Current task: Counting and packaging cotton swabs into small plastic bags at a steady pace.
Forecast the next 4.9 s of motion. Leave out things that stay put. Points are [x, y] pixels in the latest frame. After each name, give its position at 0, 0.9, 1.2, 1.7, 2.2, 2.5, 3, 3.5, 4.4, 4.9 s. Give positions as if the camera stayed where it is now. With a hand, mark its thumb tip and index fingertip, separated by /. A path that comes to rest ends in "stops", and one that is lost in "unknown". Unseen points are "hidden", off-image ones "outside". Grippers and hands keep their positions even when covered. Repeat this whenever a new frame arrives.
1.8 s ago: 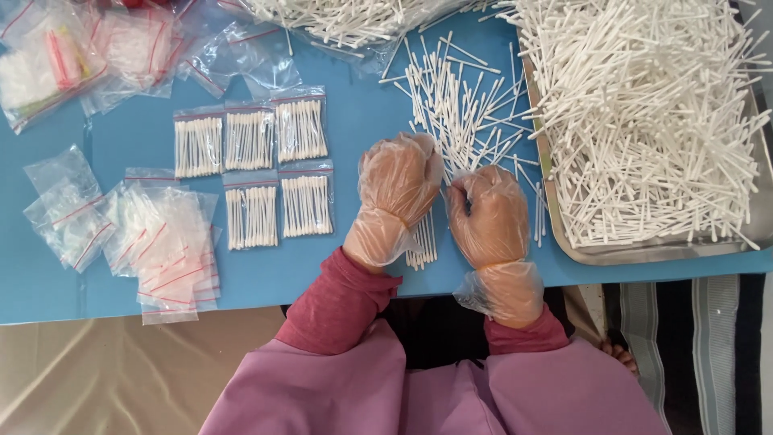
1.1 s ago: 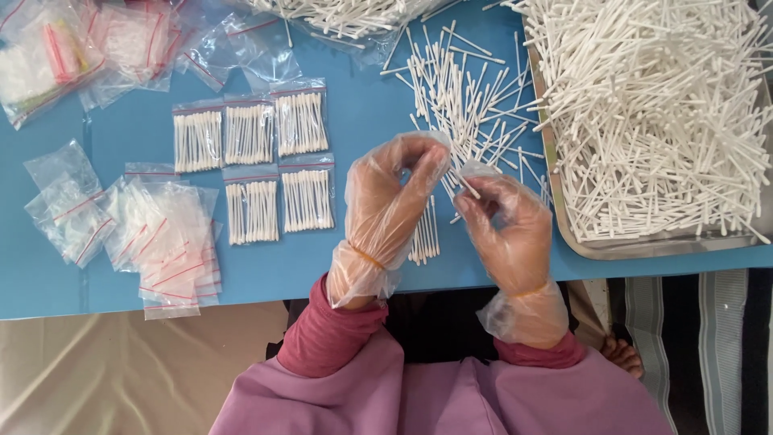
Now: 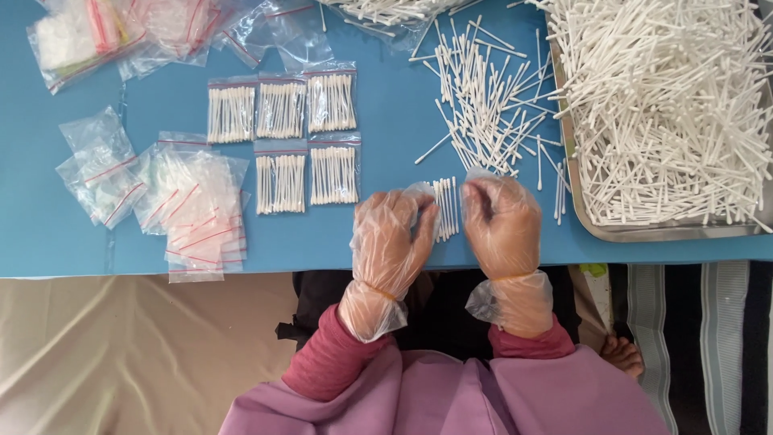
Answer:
white cotton swab: hidden hidden [472, 137] [464, 196] [459, 206] hidden hidden hidden hidden hidden
white cotton swab: hidden hidden hidden hidden hidden hidden [472, 147] [478, 188] hidden hidden
left hand: [435, 206]/[430, 205] [455, 126]/[440, 142] [469, 134]/[468, 129] [427, 204]/[420, 202] [441, 179]/[433, 174] [460, 151]/[453, 148] [465, 146]/[457, 146] [449, 176]/[444, 166] [444, 160]/[428, 162] [441, 152]/[426, 155]
right hand: [466, 182]/[469, 185] [470, 156]/[471, 159] [479, 147]/[477, 152] [467, 209]/[468, 202] [485, 174]/[483, 173] [480, 161]/[479, 155] [488, 147]/[483, 149] [480, 201]/[484, 203] [477, 165]/[474, 158] [478, 153]/[472, 144]

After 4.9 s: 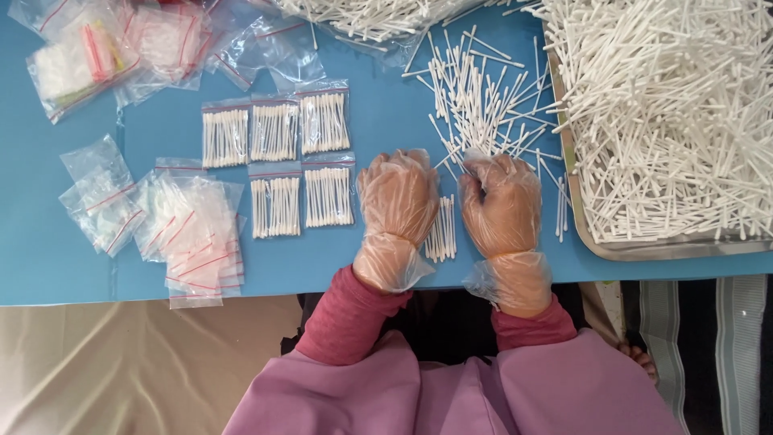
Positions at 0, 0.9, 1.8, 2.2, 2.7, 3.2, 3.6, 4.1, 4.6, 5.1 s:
white cotton swab: hidden [482, 235] [454, 225] hidden hidden hidden hidden hidden hidden hidden
white cotton swab: hidden hidden hidden hidden hidden hidden [491, 225] [456, 205] [453, 220] hidden
left hand: [434, 173]/[419, 176] [443, 256]/[438, 232] [428, 244]/[426, 233] [453, 189]/[450, 189] [454, 188]/[451, 191] [475, 184]/[472, 181] [463, 238]/[458, 228] [420, 235]/[418, 230] [423, 240]/[418, 228] [453, 232]/[446, 223]
right hand: [471, 174]/[465, 165] [477, 234]/[485, 227] [454, 222]/[460, 219] [477, 208]/[483, 206] [472, 206]/[475, 201] [513, 191]/[504, 203] [496, 218]/[496, 218] [474, 203]/[468, 202] [471, 225]/[465, 228] [532, 226]/[515, 217]

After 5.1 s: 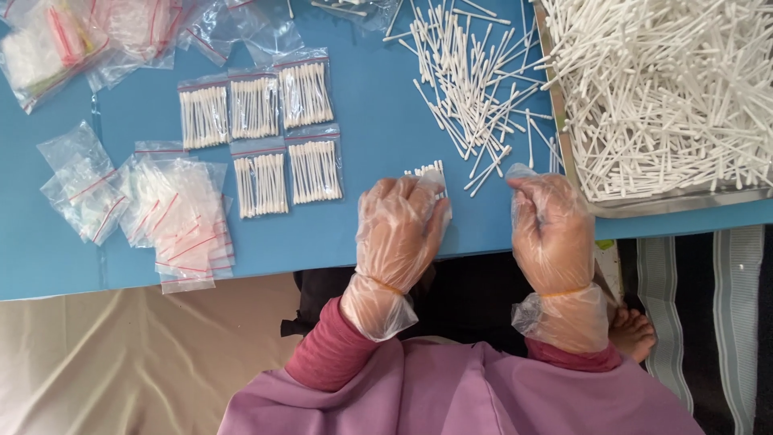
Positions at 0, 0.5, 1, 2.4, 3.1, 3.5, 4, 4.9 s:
white cotton swab: hidden hidden [481, 191] [456, 200] stops
left hand: [444, 201]/[437, 193] [465, 181]/[458, 190] [434, 181]/[433, 187] [417, 211]/[408, 194] [478, 179]/[468, 184] [510, 175]/[502, 175] [443, 159]/[439, 152] [452, 155]/[445, 151]
right hand: [526, 191]/[507, 183] [498, 192]/[483, 184] [497, 186]/[489, 175] [500, 201]/[490, 188] [504, 185]/[496, 180] [527, 187]/[522, 168] [513, 184]/[506, 179] [493, 184]/[486, 172]

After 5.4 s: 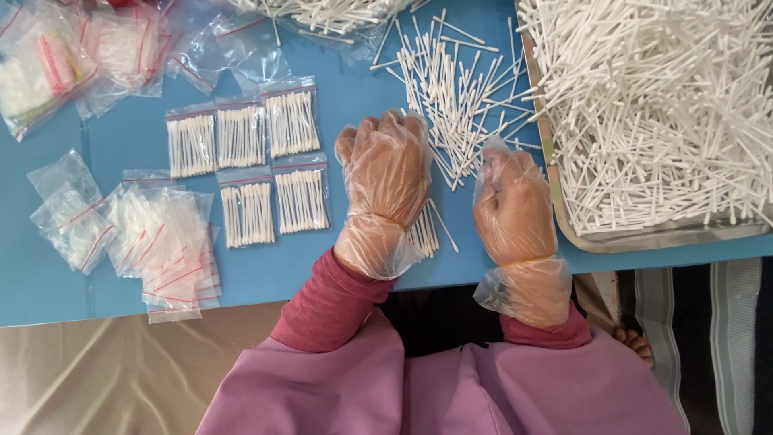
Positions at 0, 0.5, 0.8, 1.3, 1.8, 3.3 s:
left hand: [415, 144]/[413, 142] [417, 165]/[421, 154] [403, 162]/[405, 148] [412, 167]/[411, 154] [406, 210]/[406, 191] [430, 179]/[415, 178]
right hand: [495, 171]/[484, 153] [498, 173]/[484, 161] [459, 176]/[458, 171] [459, 171]/[462, 175] [459, 218]/[463, 221] [450, 182]/[456, 183]

